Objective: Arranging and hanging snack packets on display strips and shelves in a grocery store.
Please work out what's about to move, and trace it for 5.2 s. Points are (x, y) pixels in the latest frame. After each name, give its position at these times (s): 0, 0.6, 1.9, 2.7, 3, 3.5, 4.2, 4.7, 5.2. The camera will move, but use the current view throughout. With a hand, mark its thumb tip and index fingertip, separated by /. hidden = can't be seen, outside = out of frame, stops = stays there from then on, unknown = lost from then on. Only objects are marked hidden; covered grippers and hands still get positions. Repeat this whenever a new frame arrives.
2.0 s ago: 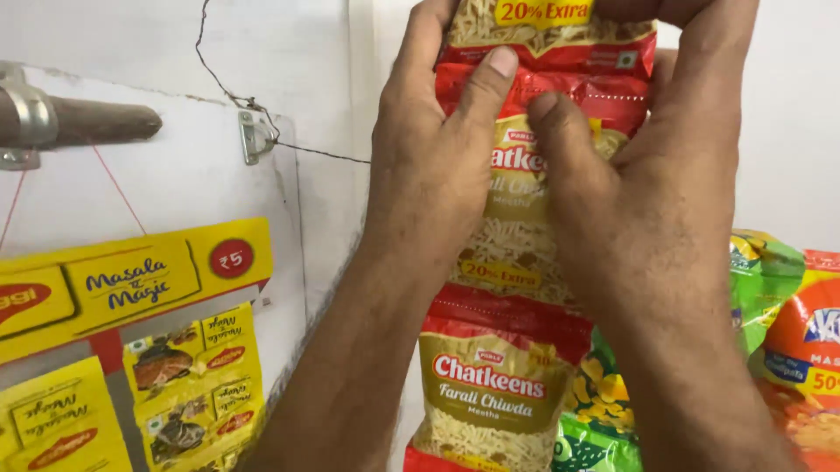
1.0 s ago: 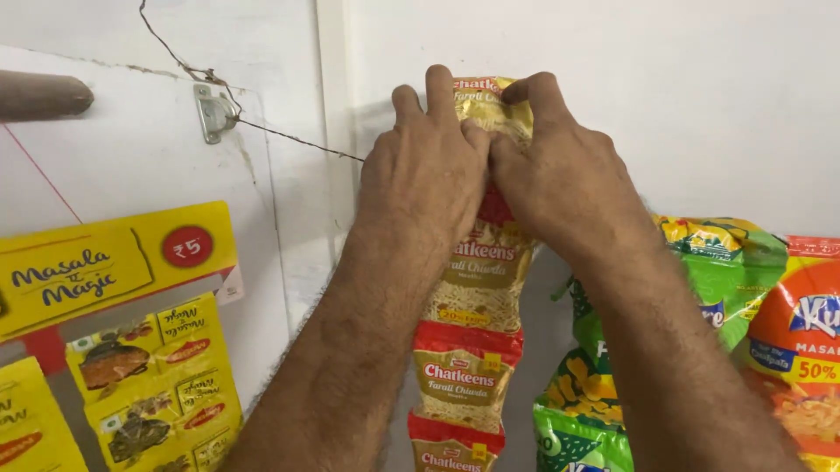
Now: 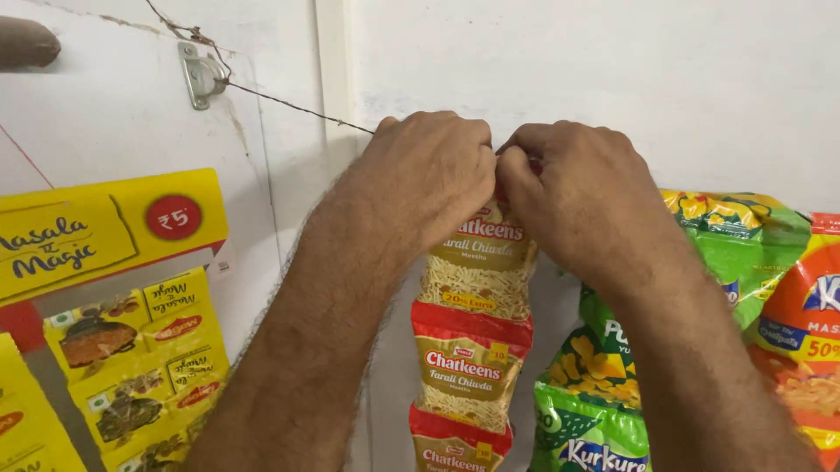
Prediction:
red and gold Chatkeens snack packet strip: (475, 312) (460, 317) (498, 333) (506, 326) (502, 331) (497, 321) (489, 344) (479, 379) (466, 418)
left hand: (484, 157)/(465, 170) (482, 143)/(461, 158) (525, 158)/(488, 141) (513, 161)/(483, 182) (503, 174)/(482, 195) (520, 205)/(490, 186) (508, 246)/(478, 221) (494, 274)/(473, 254) (466, 286)/(461, 278)
right hand: (511, 155)/(515, 178) (506, 158)/(520, 158) (530, 202)/(558, 140) (540, 219)/(595, 135) (541, 248)/(593, 163) (521, 266)/(578, 159) (506, 292)/(563, 202) (492, 314)/(558, 208) (476, 348)/(516, 272)

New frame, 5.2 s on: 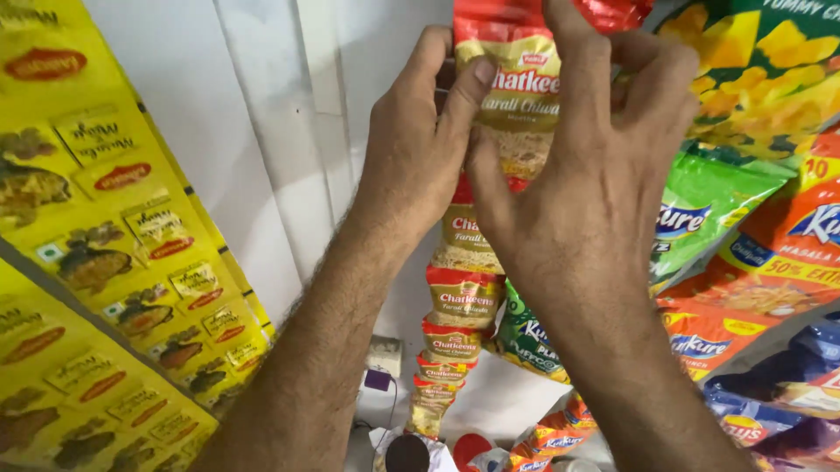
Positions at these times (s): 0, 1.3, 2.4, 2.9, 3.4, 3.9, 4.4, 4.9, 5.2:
red and gold Chatkeens snack packet strip: (472, 223) (422, 275) (433, 352) (436, 401) outside outside outside outside outside
left hand: (491, 65)/(482, 65) (435, 123)/(445, 147) (454, 214)/(478, 209) (442, 252)/(453, 228) (482, 362)/(488, 318) (453, 430)/(426, 359) outside/(458, 426) outside outside
right hand: (494, 145)/(572, 14) (490, 213)/(530, 162) (507, 286)/(563, 245) (487, 316)/(530, 286) (498, 400)/(610, 408) outside/(545, 418) outside/(528, 470) outside outside

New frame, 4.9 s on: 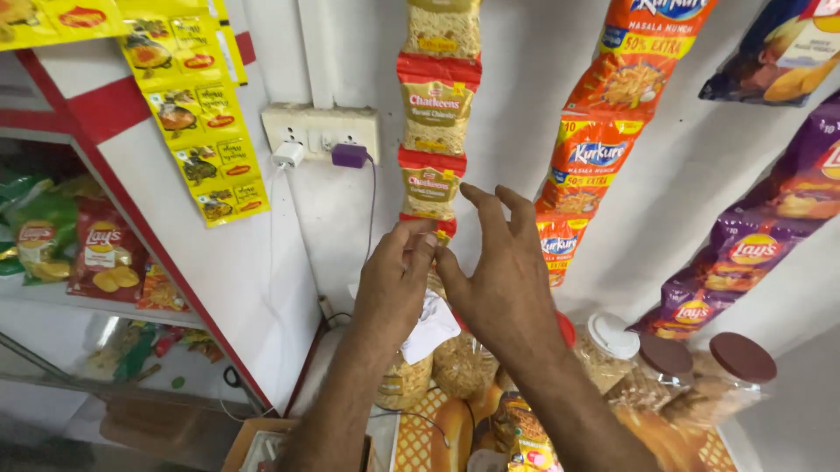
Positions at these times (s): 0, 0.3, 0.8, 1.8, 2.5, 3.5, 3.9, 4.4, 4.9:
gold Haldiram's Farali Chiwda packet strip: (528, 439) (528, 439) (528, 439) outside outside outside outside (510, 436) (510, 439)
left hand: (430, 239)/(430, 228) (462, 296)/(463, 283) (505, 378)/(509, 372) outside/(515, 440) (495, 418)/(487, 410) (509, 389)/(471, 365) (498, 365)/(466, 356) (515, 363)/(506, 370) (523, 363)/(515, 367)
right hand: (441, 256)/(471, 187) (474, 310)/(499, 251) (519, 389)/(537, 349) (549, 465)/(557, 435) (520, 433)/(542, 429) (526, 384)/(533, 375) (510, 389)/(533, 359) (552, 358)/(569, 341) (508, 414)/(503, 352)

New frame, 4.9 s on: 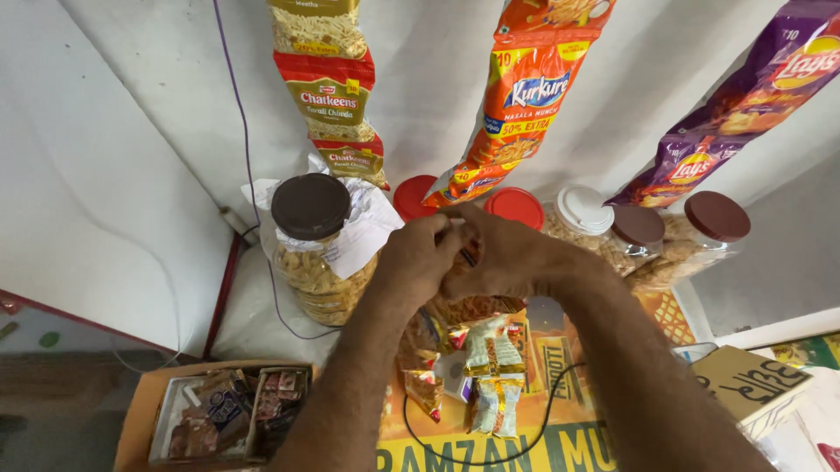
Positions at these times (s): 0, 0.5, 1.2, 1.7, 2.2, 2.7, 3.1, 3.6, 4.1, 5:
gold Haldiram's Farali Chiwda packet strip: (459, 321) (493, 294) (473, 315) (456, 318) (443, 335) (444, 323) (441, 328) (481, 282) (502, 254) hidden
left hand: (466, 233)/(458, 240) (442, 242)/(417, 236) (445, 214)/(443, 214) (401, 216)/(387, 234) (397, 222)/(405, 227) (421, 207)/(425, 211) (414, 214)/(408, 219) (399, 36)/(421, 77) outside unknown
right hand: (449, 297)/(441, 222) (477, 221)/(485, 215) (463, 204)/(474, 216) (462, 231)/(461, 206) (458, 233)/(442, 219) (465, 212)/(474, 209) (476, 213)/(452, 230) (562, 66)/(537, 25) outside unknown

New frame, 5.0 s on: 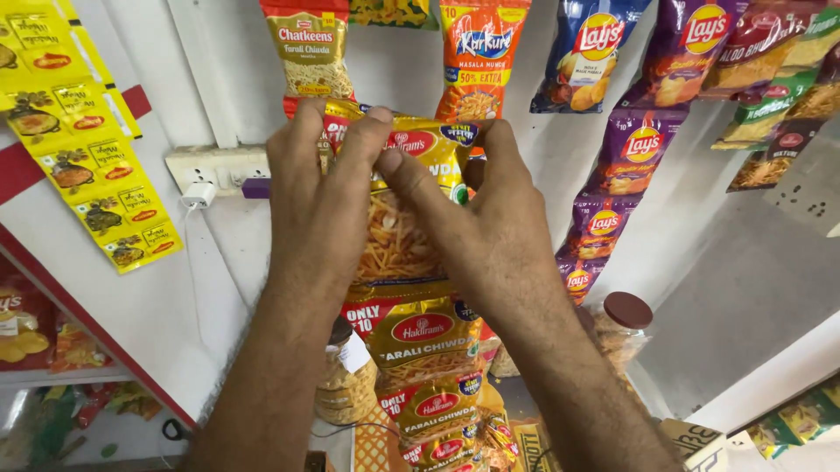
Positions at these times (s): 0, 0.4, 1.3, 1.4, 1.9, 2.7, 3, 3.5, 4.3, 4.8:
gold Haldiram's Farali Chiwda packet strip: (420, 302) (406, 263) (391, 227) (386, 223) (370, 187) (368, 201) (366, 216) (367, 228) (370, 230) (370, 238)
left hand: (376, 119)/(354, 113) (343, 37)/(344, 77) (319, 17)/(343, 23) outside/(333, 13) outside outside outside (305, 3)/(289, 12) outside/(284, 1) (327, 6)/(304, 19)
right hand: (394, 162)/(444, 138) (381, 68)/(450, 40) (379, 69)/outside (375, 88)/outside (367, 17)/outside (355, 101)/outside (346, 115)/outside (345, 77)/outside (353, 46)/outside (349, 64)/outside

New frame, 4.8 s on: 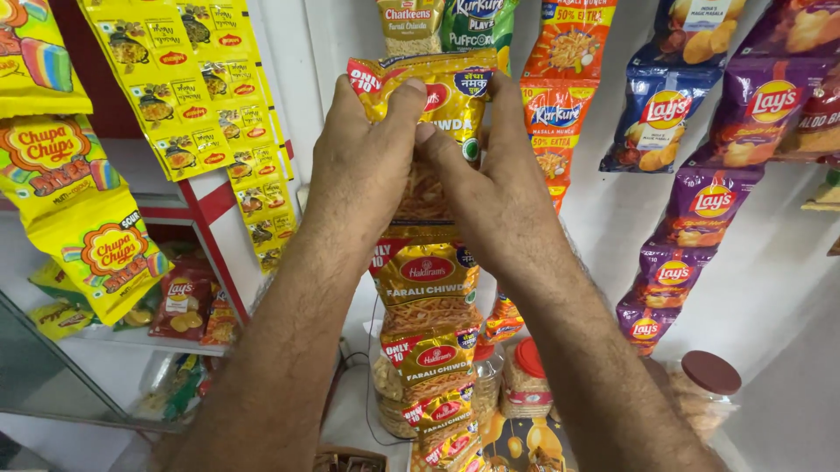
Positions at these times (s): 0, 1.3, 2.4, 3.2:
gold Haldiram's Farali Chiwda packet strip: (427, 269) (430, 258) (423, 117) (373, 109)
left hand: (413, 84)/(395, 89) (420, 119)/(416, 115) outside outside
right hand: (425, 130)/(482, 70) (447, 116)/(504, 50) (423, 9)/outside (358, 12)/outside

